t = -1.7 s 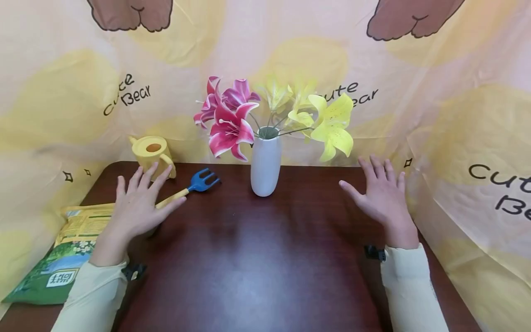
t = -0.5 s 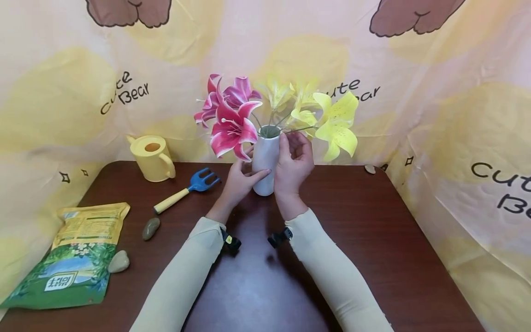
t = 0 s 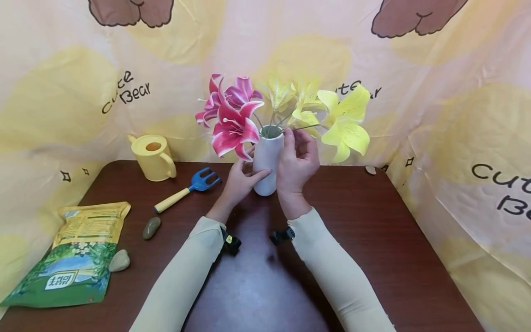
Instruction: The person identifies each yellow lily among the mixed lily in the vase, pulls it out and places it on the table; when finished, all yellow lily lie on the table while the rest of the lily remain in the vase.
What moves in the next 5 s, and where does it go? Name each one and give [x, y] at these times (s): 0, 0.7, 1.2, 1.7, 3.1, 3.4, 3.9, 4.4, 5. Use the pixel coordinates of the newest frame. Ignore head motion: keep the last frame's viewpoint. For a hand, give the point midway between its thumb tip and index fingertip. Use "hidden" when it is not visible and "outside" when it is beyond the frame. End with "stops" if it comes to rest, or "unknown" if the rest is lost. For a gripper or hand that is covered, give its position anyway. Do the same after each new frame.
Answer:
yellow lily: [336, 125] [393, 82] [359, 116] [323, 154] [316, 172] stops
yellow lily: [304, 119] [304, 119] [304, 119] [304, 119] [304, 119] [304, 119] [304, 119] [304, 119] [294, 127]
right hand: [295, 129] [341, 116] [344, 145] [325, 177] [319, 190] [322, 185] [305, 164] [287, 146] [278, 131]

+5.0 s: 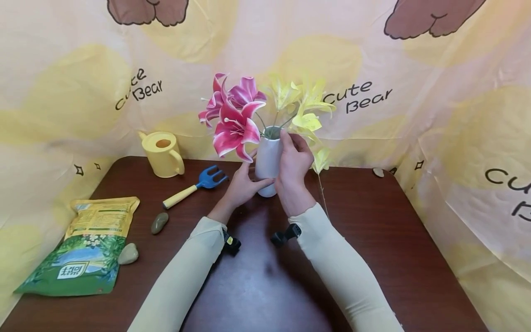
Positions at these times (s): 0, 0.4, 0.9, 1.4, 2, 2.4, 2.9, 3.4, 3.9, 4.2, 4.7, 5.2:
yellow lily: [304, 125] [309, 121] [320, 102] [348, 82] [369, 103] [378, 132] [354, 162] [341, 174] stops
right hand: [287, 131] [290, 127] [305, 111] [331, 99] [358, 119] [372, 144] [355, 174] [346, 188] [337, 187] [339, 186] [328, 158] [300, 129]

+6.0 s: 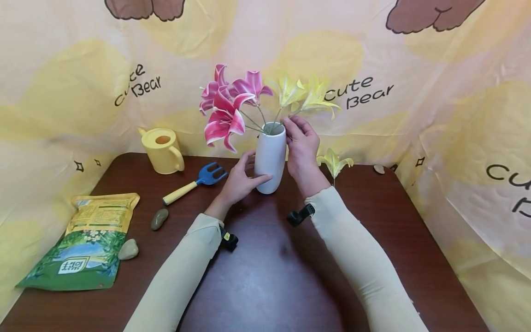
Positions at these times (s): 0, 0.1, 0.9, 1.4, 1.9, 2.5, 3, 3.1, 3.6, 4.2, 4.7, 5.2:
yellow lily: [311, 101] [311, 102] [320, 97] [345, 86] [368, 86] [371, 131] [367, 157] [367, 160] [361, 171] [354, 174] stops
right hand: [291, 117] [291, 117] [298, 114] [315, 102] [349, 112] [369, 150] [371, 172] [372, 175] [366, 184] [363, 187] [362, 175] [314, 135]

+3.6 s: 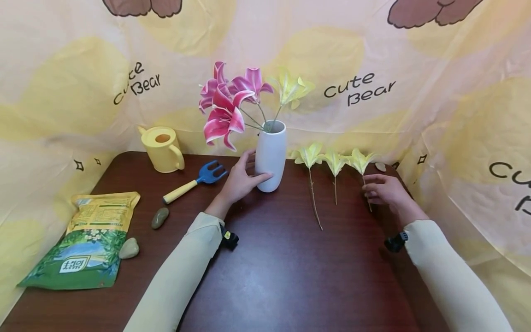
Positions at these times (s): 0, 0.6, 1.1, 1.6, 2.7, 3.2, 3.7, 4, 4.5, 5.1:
yellow lily: [288, 96] [288, 96] [288, 96] [288, 96] [293, 96] [296, 84] [321, 60] [337, 63] [363, 106] [385, 148]
right hand: [368, 182] [364, 185] [363, 173] [315, 133] [282, 112] [285, 103] [307, 84] [324, 89] [359, 127] [387, 161]

